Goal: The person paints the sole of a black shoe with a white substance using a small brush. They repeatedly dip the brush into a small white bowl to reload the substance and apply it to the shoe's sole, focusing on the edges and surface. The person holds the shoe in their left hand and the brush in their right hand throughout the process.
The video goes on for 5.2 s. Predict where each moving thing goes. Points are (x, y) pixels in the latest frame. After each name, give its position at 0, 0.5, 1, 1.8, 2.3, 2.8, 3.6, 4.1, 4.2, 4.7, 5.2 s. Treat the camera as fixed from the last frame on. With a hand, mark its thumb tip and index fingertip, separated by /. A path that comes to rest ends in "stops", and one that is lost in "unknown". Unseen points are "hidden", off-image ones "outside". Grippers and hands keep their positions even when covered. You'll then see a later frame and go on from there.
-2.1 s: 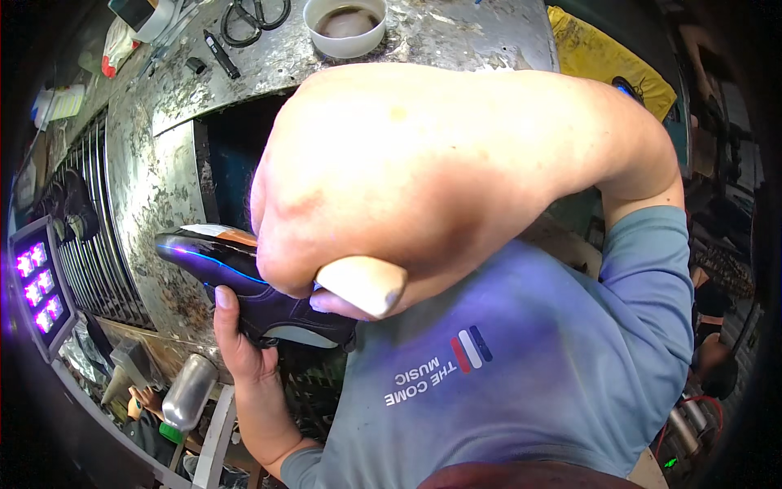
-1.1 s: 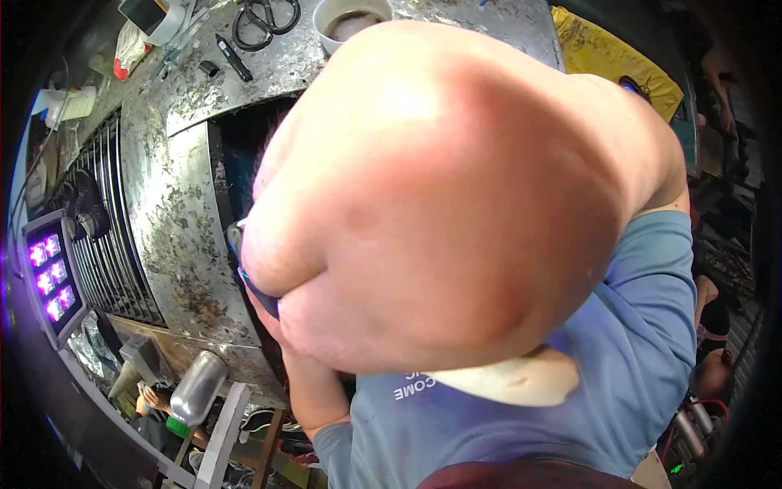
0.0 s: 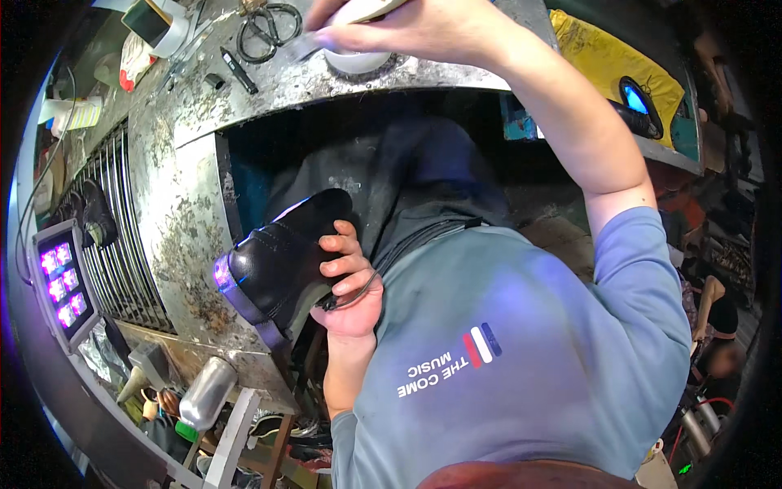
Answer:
small brush with cream handle: (352, 17) hidden hidden (331, 245) (333, 215) (345, 151) (396, 72) (406, 42) (400, 41) (596, 12) (600, 84)
black leather shoe: (285, 263) (286, 327) (277, 341) (283, 328) (297, 311) (316, 282) (159, 279) (112, 211) (115, 210) (110, 196) (110, 196)
left hand: (313, 253)/(336, 222) (311, 254)/(326, 228) (331, 249)/(349, 226) (336, 253)/(350, 248) (330, 270)/(334, 262) (327, 281)/(340, 268) (158, 291)/(146, 283) (107, 209)/(92, 225) (111, 211)/(93, 224) (142, 224)/(127, 224) (213, 252)/(193, 244)

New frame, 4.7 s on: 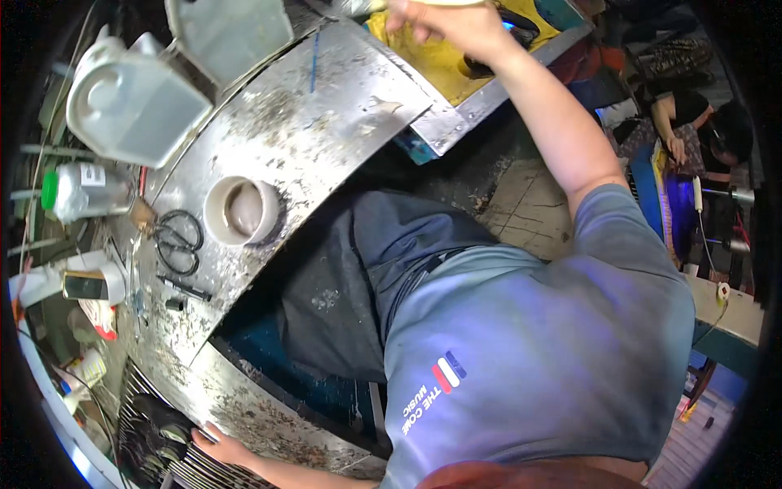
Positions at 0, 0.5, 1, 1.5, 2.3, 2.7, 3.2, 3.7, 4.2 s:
small brush with cream handle: (397, 4) (458, 40) (461, 23) outside (233, 179) (239, 191) (244, 189) (240, 205) (323, 370)
black leather shoe: (491, 61) (491, 61) (513, 38) (557, 22) (362, 386) (365, 397) (343, 410) (371, 434) (358, 430)
left hand: (204, 424)/(191, 430) (274, 417)/(255, 420) (302, 414)/(284, 419) (322, 349)/(293, 341) (398, 414)/(350, 366) (397, 419)/(344, 385) (385, 415)/(332, 403) (347, 434)/(321, 455) (342, 444)/(333, 453)
right hand: (392, 7)/outside (467, 67)/(452, 44) (461, 42)/(457, 27) (576, 12)/outside (217, 235)/(217, 209) (240, 211)/(232, 197) (240, 207)/(232, 192) (242, 234)/(223, 221) (349, 427)/(318, 408)

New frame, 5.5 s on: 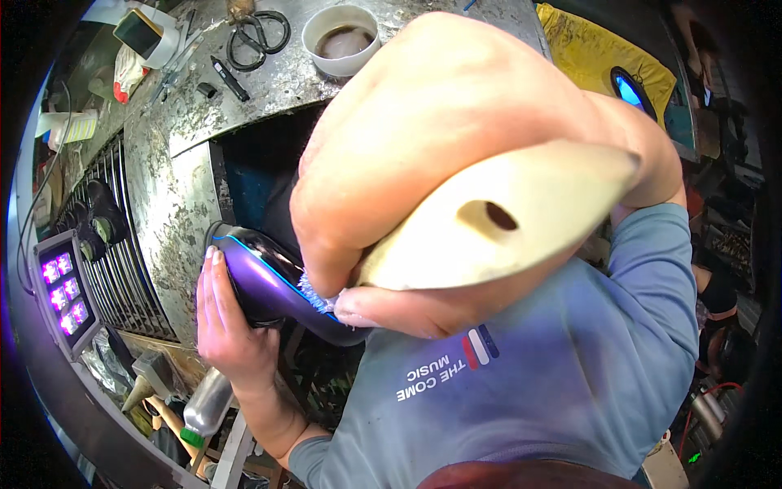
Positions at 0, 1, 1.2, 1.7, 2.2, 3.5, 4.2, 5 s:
small brush with cream handle: (446, 238) (378, 281) (352, 273) (333, 257) (347, 236) (320, 176) (353, 268) (346, 282)
black leather shoe: (283, 286) (233, 279) (253, 288) (289, 295) (296, 293) (300, 288) (286, 290) (277, 293)
left hand: (266, 290)/(216, 257) (334, 329)/(297, 294) (333, 336)/(301, 291) (289, 337)/(289, 263) (256, 314)/(275, 258) (253, 301)/(272, 255) (256, 298)/(267, 260) (246, 302)/(259, 266)
right hand: (413, 279)/(410, 237) (316, 297)/(316, 249) (273, 297)/(271, 249) (294, 290)/(294, 254) (307, 287)/(299, 257) (291, 236)/(268, 208) (347, 288)/(329, 259) (354, 291)/(339, 263)

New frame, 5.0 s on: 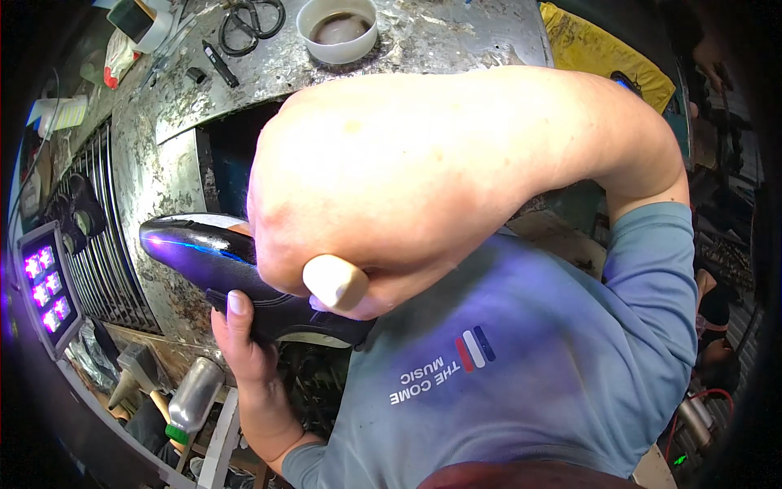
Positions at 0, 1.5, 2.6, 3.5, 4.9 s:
small brush with cream handle: (332, 282) (457, 344) (365, 2) (277, 214) (312, 192)
black leather shoe: (260, 287) (307, 337) (271, 260) (267, 317) (272, 319)
left hand: (229, 296)/(242, 258) (231, 275)/(260, 234) (292, 256)/(329, 206) (287, 246)/(332, 206) (316, 264)/(340, 229)
right hand: (340, 293)/(325, 261) (335, 291)/(311, 249) (340, 16)/(338, 7) (267, 289)/(239, 240) (295, 257)/(280, 228)

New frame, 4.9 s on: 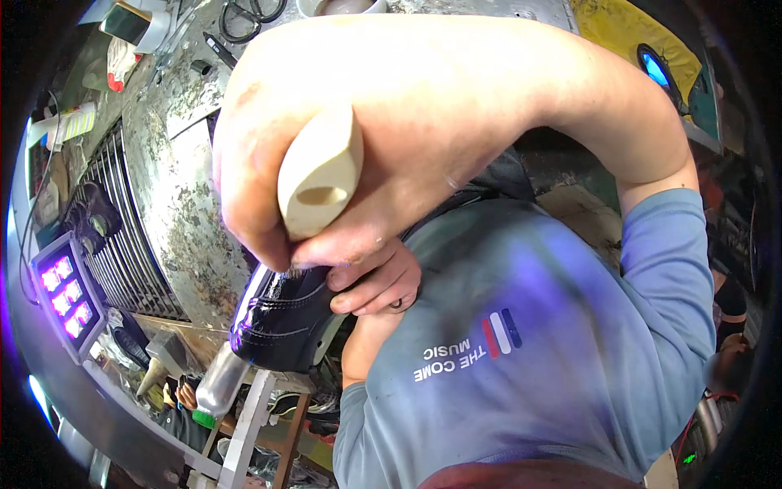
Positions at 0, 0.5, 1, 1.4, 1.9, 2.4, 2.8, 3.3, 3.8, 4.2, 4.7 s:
small brush with cream handle: (315, 183) (337, 98) (378, 28) (389, 5) outside outside (661, 53) (641, 48) hidden hidden outside
black leather shoe: (287, 312) (303, 274) (213, 274) (129, 243) (120, 197) (112, 205) stops
black leather shoe: (660, 76) (660, 76) (660, 76) (660, 76) (660, 76) (660, 76) (692, 83) (674, 71) hidden hidden (339, 233)
left hand: (335, 250)/(357, 215) (320, 269)/(350, 223) (198, 292)/(199, 267) (121, 250)/(118, 255) (112, 205)/(100, 223) (159, 224)/(142, 228) (211, 253)/(190, 246) (247, 283)/(225, 277) (282, 208)/(255, 189) (450, 268)/(429, 93) (318, 251)/(328, 189)
right hand: (300, 255)/(284, 224) (345, 158)/(321, 153) (371, 51)/(350, 39) (389, 18)/(373, 8) outside outside (650, 57)/(660, 47) (643, 58)/(641, 44) unknown

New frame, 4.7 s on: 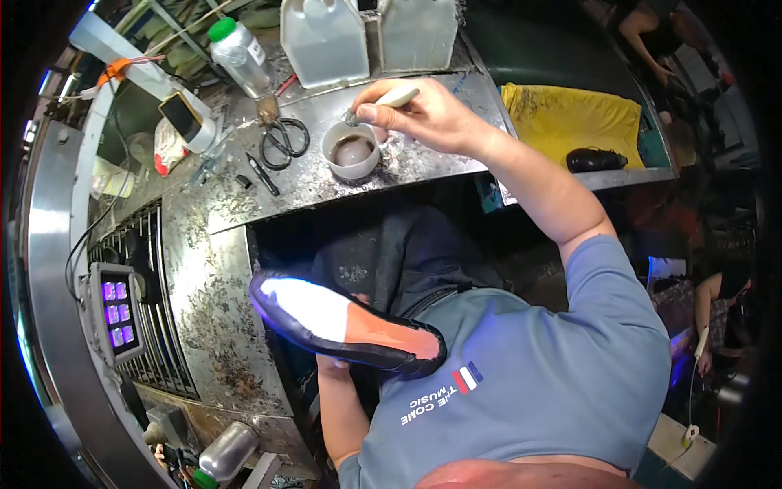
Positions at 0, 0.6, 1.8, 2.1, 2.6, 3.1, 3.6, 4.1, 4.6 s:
small brush with cream handle: (382, 103) (348, 124) (385, 224) (363, 221) (362, 235) (376, 248) (398, 245) (402, 247) (344, 251)
black leather shoe: (348, 325) (339, 343) (325, 332) (322, 329) (322, 337) (318, 339) (310, 338) (286, 342) (300, 338)
left hand: (333, 334)/(339, 291) (332, 379)/(333, 313) (301, 338)/(301, 328) (299, 335)/(303, 324) (292, 334)/(291, 322) (282, 334)/(277, 316) (302, 338)/(263, 309) (329, 350)/(283, 323) (346, 362)/(301, 324)
right hand: (360, 118)/(359, 114) (342, 136)/(338, 125) (373, 260)/(357, 247) (350, 263)/(338, 253) (356, 279)/(342, 275) (356, 292)/(365, 284) (362, 294)/(360, 282) (348, 294)/(341, 279) (316, 290)/(303, 268)

